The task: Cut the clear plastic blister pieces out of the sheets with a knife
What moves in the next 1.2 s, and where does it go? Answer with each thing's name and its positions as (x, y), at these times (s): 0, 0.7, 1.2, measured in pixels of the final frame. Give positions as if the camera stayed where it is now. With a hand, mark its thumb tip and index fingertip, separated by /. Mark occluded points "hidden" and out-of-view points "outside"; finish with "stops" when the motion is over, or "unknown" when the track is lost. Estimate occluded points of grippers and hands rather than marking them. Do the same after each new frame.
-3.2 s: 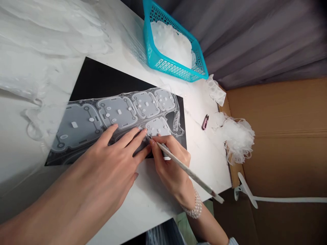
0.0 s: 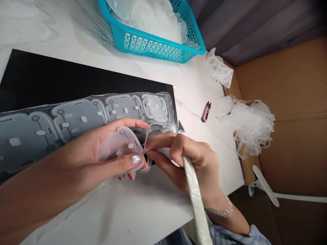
craft knife with white wrapped handle: (195, 194) (199, 185) (215, 195)
clear plastic blister piece: (121, 150) (121, 153) (115, 154)
right hand: (151, 156)/(182, 170) (164, 143)/(188, 156) (146, 165)/(202, 189)

